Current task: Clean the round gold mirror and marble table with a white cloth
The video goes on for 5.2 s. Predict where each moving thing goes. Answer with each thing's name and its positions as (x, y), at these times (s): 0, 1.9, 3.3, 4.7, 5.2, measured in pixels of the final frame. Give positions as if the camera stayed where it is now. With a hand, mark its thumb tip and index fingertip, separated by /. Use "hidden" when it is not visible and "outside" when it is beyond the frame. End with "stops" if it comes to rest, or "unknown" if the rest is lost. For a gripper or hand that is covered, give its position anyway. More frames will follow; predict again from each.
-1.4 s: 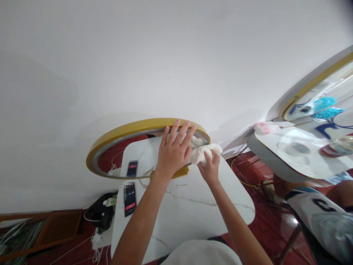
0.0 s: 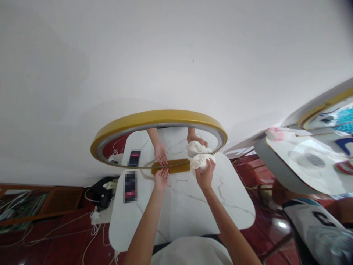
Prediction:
white cloth: (201, 162) (158, 190) (123, 171) (122, 171) (118, 167)
left hand: (163, 170)/(163, 167) (135, 174)/(138, 169) (124, 174)/(125, 169) (99, 176)/(98, 165) (91, 174)/(94, 160)
right hand: (196, 167)/(205, 159) (156, 177)/(160, 171) (121, 177)/(111, 168) (122, 176)/(117, 163) (115, 174)/(105, 162)

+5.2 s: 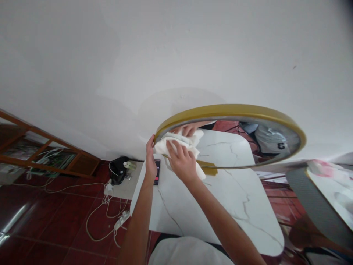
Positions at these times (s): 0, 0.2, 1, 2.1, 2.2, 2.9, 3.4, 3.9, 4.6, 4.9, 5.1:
white cloth: (175, 149) (176, 148) (193, 170) (223, 157) (230, 156) (220, 163) (242, 154) (246, 160) (234, 170) (217, 175) (212, 179)
left hand: (152, 148)/(153, 137) (151, 148)/(152, 137) (154, 147)/(153, 137) (197, 158)/(202, 151) (195, 156)/(199, 152) (196, 153)/(200, 150) (196, 153)/(200, 151) (208, 161)/(211, 158) (213, 160)/(216, 157) (194, 165)/(195, 165) (187, 167)/(188, 167)
right hand: (171, 154)/(166, 141) (173, 153)/(171, 138) (191, 172)/(188, 162) (216, 164)/(216, 153) (222, 163)/(225, 151) (215, 169)/(210, 157) (234, 160)/(243, 149) (240, 166)/(248, 156) (232, 174)/(235, 165) (220, 179)/(223, 170) (216, 175)/(220, 168)

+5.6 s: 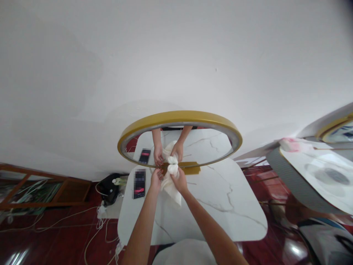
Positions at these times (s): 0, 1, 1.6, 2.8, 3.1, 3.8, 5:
white cloth: (172, 183) (167, 182) (208, 183) (202, 184) (186, 182) (204, 184) (208, 181)
left hand: (160, 169)/(160, 167) (160, 171)/(159, 166) (170, 185)/(169, 175) (169, 190)/(169, 179) (169, 190)/(169, 179) (177, 188)/(180, 177) (186, 186)/(190, 174)
right hand: (173, 174)/(176, 167) (168, 174)/(172, 166) (212, 172)/(216, 171) (199, 176)/(200, 170) (182, 181)/(181, 171) (201, 178)/(203, 171) (201, 177)/(198, 170)

